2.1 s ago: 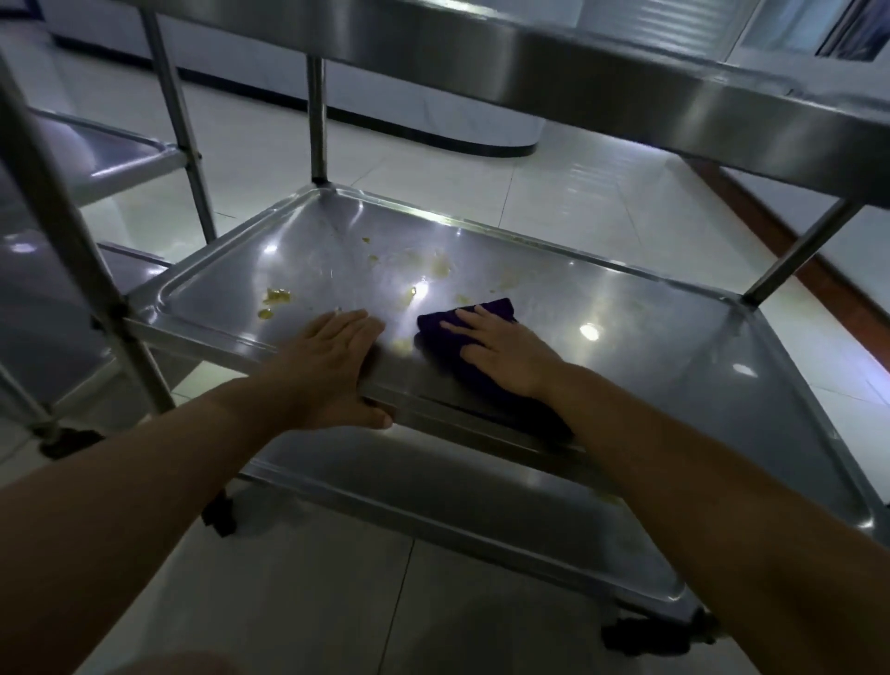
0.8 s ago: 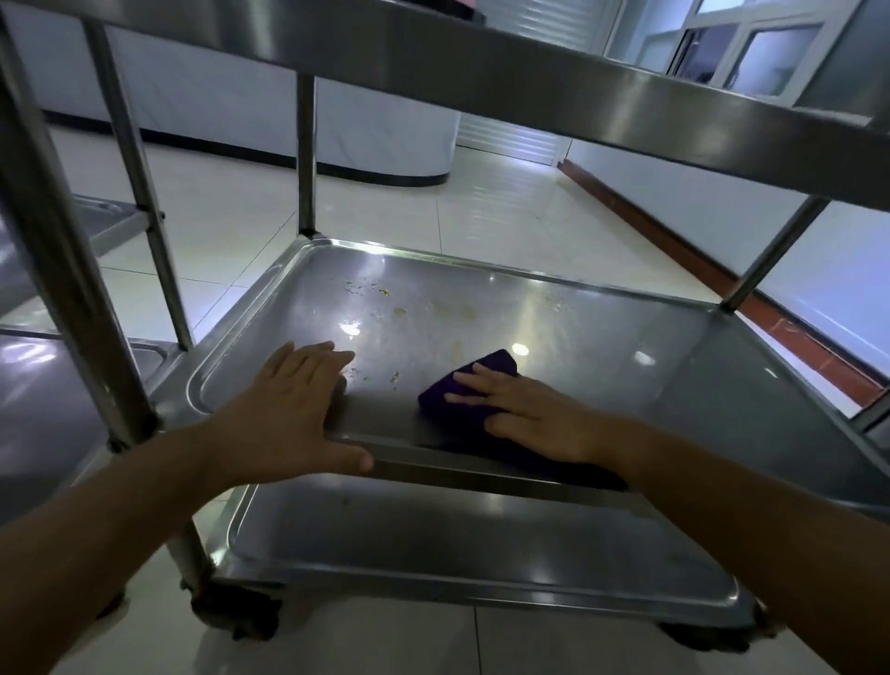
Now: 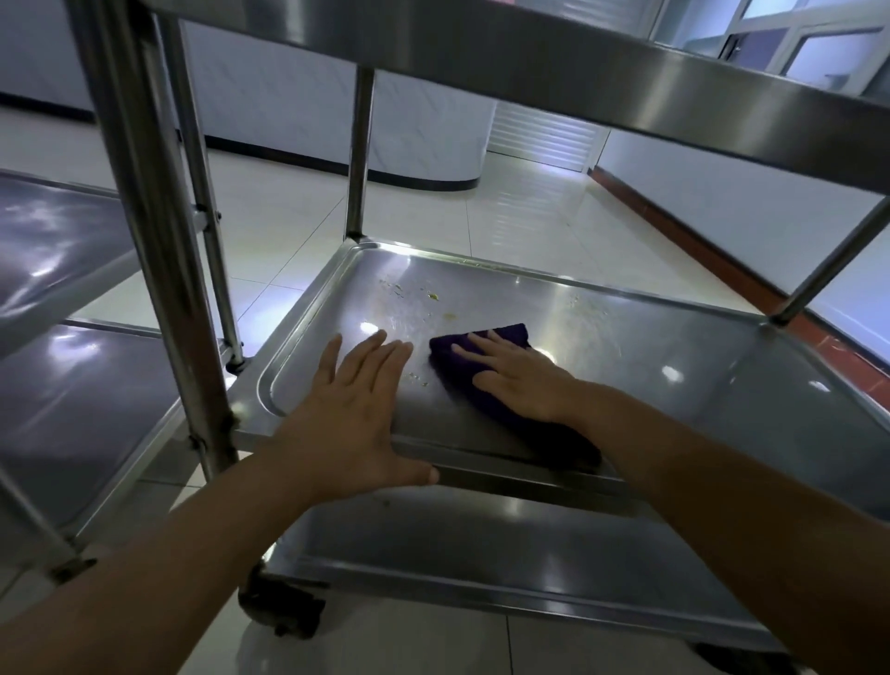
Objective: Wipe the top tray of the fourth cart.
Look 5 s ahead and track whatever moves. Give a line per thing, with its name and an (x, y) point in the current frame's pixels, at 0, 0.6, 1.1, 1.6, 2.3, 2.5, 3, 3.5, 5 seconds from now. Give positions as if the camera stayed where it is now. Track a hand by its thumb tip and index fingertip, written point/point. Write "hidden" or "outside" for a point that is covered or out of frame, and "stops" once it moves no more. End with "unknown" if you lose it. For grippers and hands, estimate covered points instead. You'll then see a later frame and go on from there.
purple cleaning cloth: (494, 379) (467, 390) (454, 319) (392, 405) (389, 309) (388, 309) (323, 400) (338, 321) (333, 354)
left hand: (442, 470)/(409, 336) (381, 460)/(354, 429) (342, 451)/(344, 434) (344, 457)/(306, 440) (301, 454)/(303, 425) (289, 449)/(302, 424) (282, 448)/(284, 442) (284, 439)/(288, 430) (292, 447)/(293, 438)
right hand: (473, 373)/(450, 347) (455, 391)/(421, 362) (430, 305)/(422, 285) (377, 426)/(344, 391) (365, 292)/(357, 279) (361, 295)/(350, 277) (316, 416)/(274, 390) (311, 306)/(297, 292) (281, 347)/(291, 307)

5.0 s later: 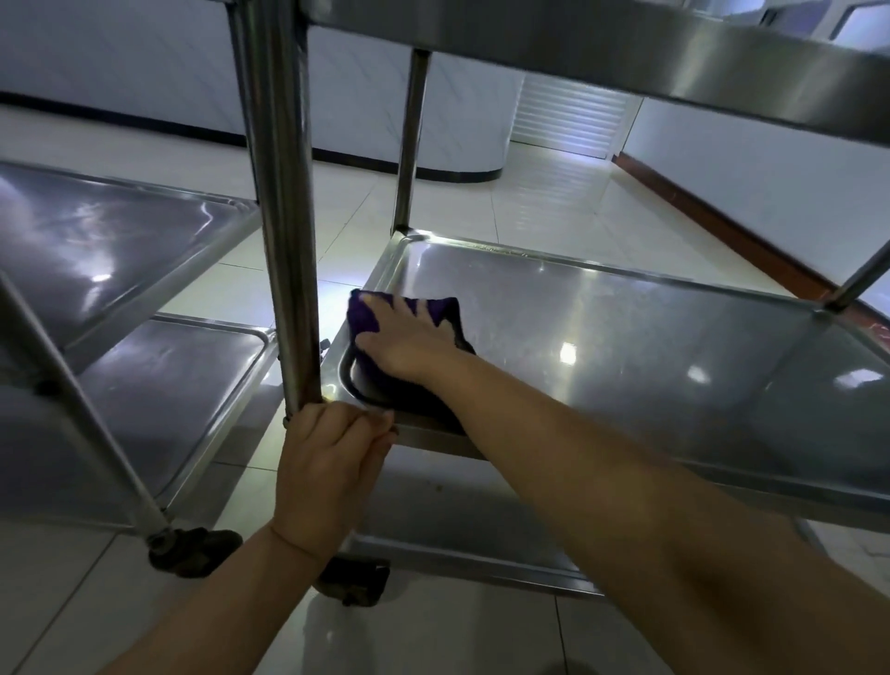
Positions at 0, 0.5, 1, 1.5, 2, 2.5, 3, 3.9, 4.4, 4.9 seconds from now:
purple cleaning cloth: (406, 341) (612, 386) (579, 412) (434, 409) (626, 459) (756, 477) (769, 478) (670, 395) outside (610, 368)
left hand: (388, 423)/(384, 416) (396, 433)/(387, 416) (396, 437)/(387, 423) (348, 452)/(357, 424) (512, 443)/(526, 405) (601, 423)/(623, 357) (647, 418)/(617, 384) (612, 404)/(593, 359) (683, 444)/(615, 408) (658, 404)/(608, 386)
right hand: (362, 334)/(365, 298) (582, 366)/(566, 345) (532, 399)/(521, 368) (393, 435)/(370, 382) (598, 511)/(587, 439) (710, 498)/(714, 453) (761, 484)/(746, 457) (646, 388)/(629, 357) (854, 420)/(841, 400) (583, 358)/(569, 326)

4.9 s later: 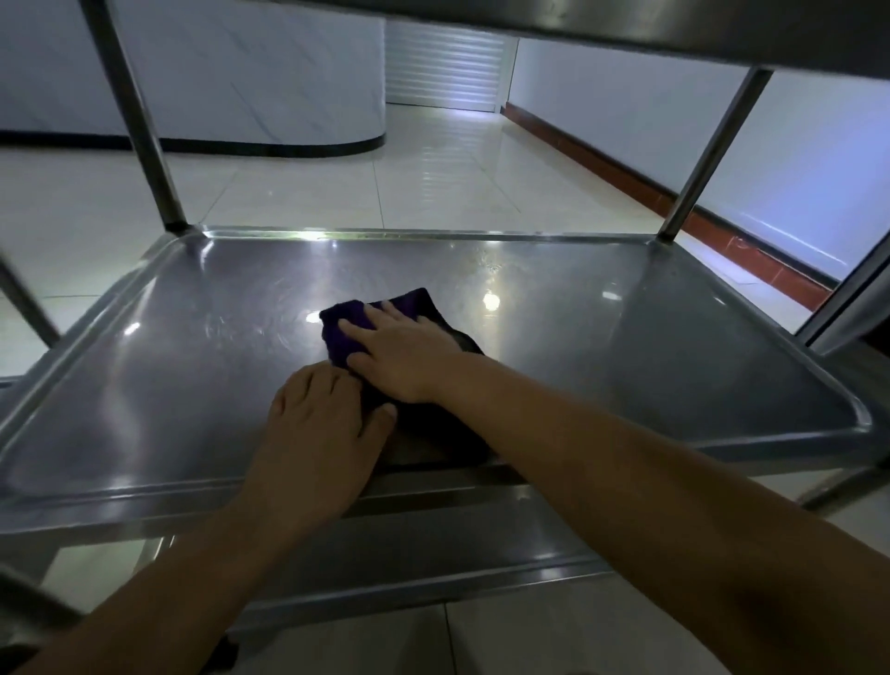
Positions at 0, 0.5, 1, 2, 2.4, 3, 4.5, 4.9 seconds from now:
purple cleaning cloth: (396, 355) (621, 331) (590, 356) (710, 363) (612, 372) (802, 407) (663, 472) (752, 454)
left hand: (393, 407)/(376, 383) (386, 413)/(368, 420) (576, 405)/(554, 371) (676, 478)/(579, 407) (663, 482)/(574, 416) (669, 485)/(577, 431) (597, 406)/(564, 363) (577, 411)/(557, 375)
right hand: (353, 352)/(344, 314) (588, 316)/(578, 297) (562, 346)/(540, 313) (669, 344)/(657, 320) (591, 372)/(567, 337) (754, 387)/(747, 355) (616, 512)/(627, 452) (711, 479)/(742, 437)

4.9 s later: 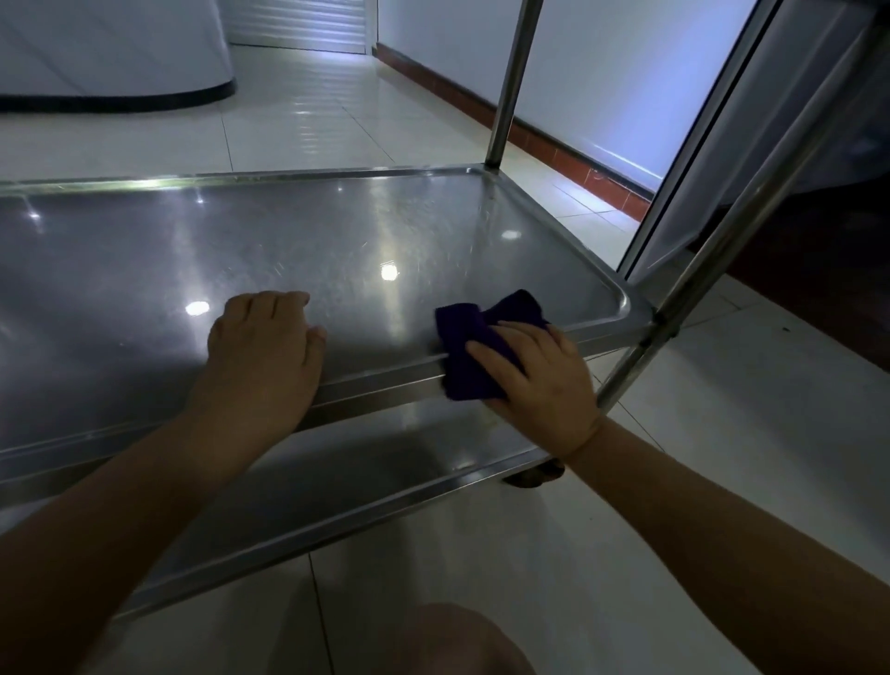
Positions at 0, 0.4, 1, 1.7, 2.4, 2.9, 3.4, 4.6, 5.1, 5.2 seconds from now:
purple cleaning cloth: (494, 344) (607, 318) (363, 369) outside outside (409, 358) (610, 317) (480, 251) (530, 263) (550, 265)
left hand: (312, 330)/(300, 298) (307, 330)/(311, 317) (72, 427)/(90, 375) outside outside (264, 381)/(260, 379) (422, 341)/(400, 331) (423, 332)/(398, 318) (420, 336)/(385, 314) (421, 337)/(385, 316)
right hand: (469, 375)/(478, 329) (579, 350)/(599, 303) (335, 410)/(327, 352) outside outside (400, 400)/(387, 347) (599, 335)/(582, 286) (450, 253)/(445, 224) (508, 267)/(502, 238) (526, 264)/(522, 236)

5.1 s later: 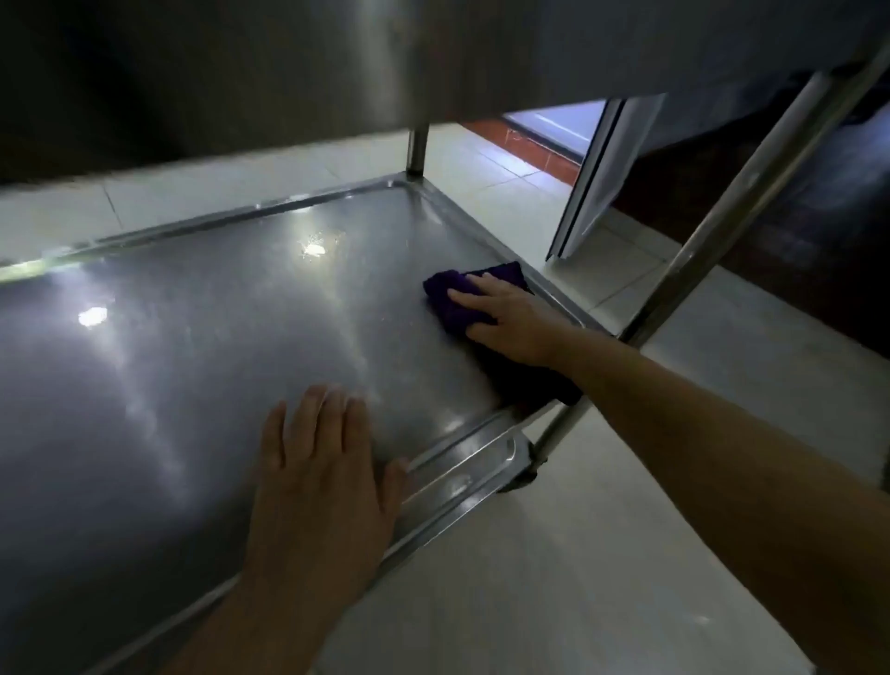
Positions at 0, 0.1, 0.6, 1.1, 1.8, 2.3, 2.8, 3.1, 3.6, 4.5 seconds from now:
purple cleaning cloth: (487, 315) (508, 313) (842, 482) hidden outside outside outside outside outside outside
left hand: (390, 462)/(341, 425) (392, 463)/(341, 428) (781, 575)/(655, 384) unknown
right hand: (465, 325)/(451, 287) (483, 317)/(472, 281) outside/(757, 396) unknown

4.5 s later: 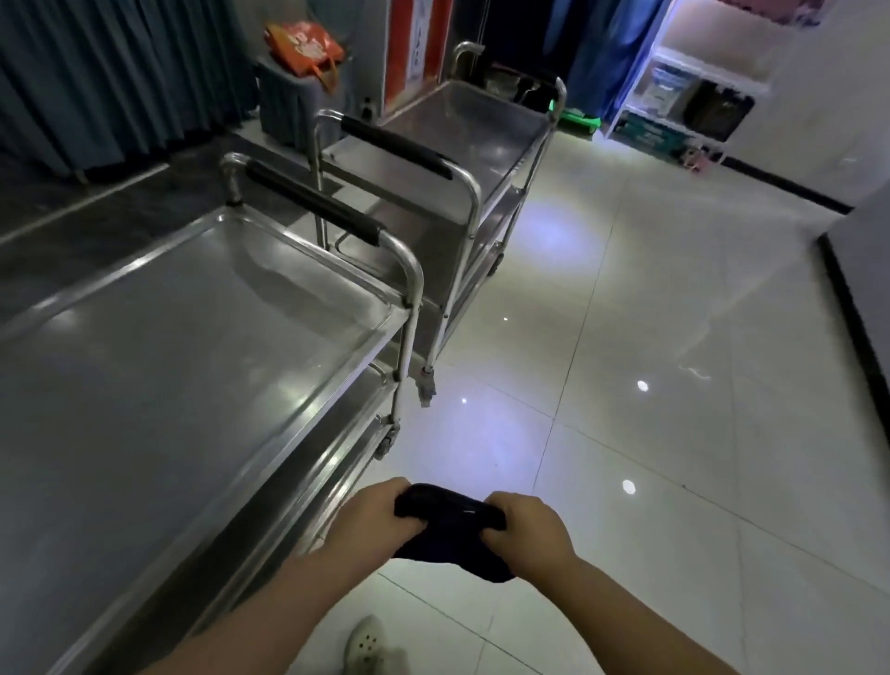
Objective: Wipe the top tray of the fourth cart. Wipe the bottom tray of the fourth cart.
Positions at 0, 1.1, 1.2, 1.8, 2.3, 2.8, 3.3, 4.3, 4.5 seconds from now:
purple cleaning cloth: (452, 530) (355, 411) (354, 417) (338, 411) (341, 406) (304, 396) (293, 425) (325, 433) (352, 405)
left hand: (421, 517)/(420, 515) (340, 451)/(342, 431) (327, 459)/(332, 437) (289, 473)/(272, 465) (283, 480)/(265, 469) (283, 479)/(261, 471) (280, 488)/(266, 478) (324, 489)/(263, 481) (296, 522)/(226, 533)
right hand: (489, 528)/(480, 522) (392, 424)/(379, 420) (373, 428)/(355, 413) (313, 426)/(321, 384) (328, 422)/(306, 393) (289, 414)/(267, 385) (273, 455)/(252, 430) (316, 456)/(292, 445) (342, 424)/(322, 409)

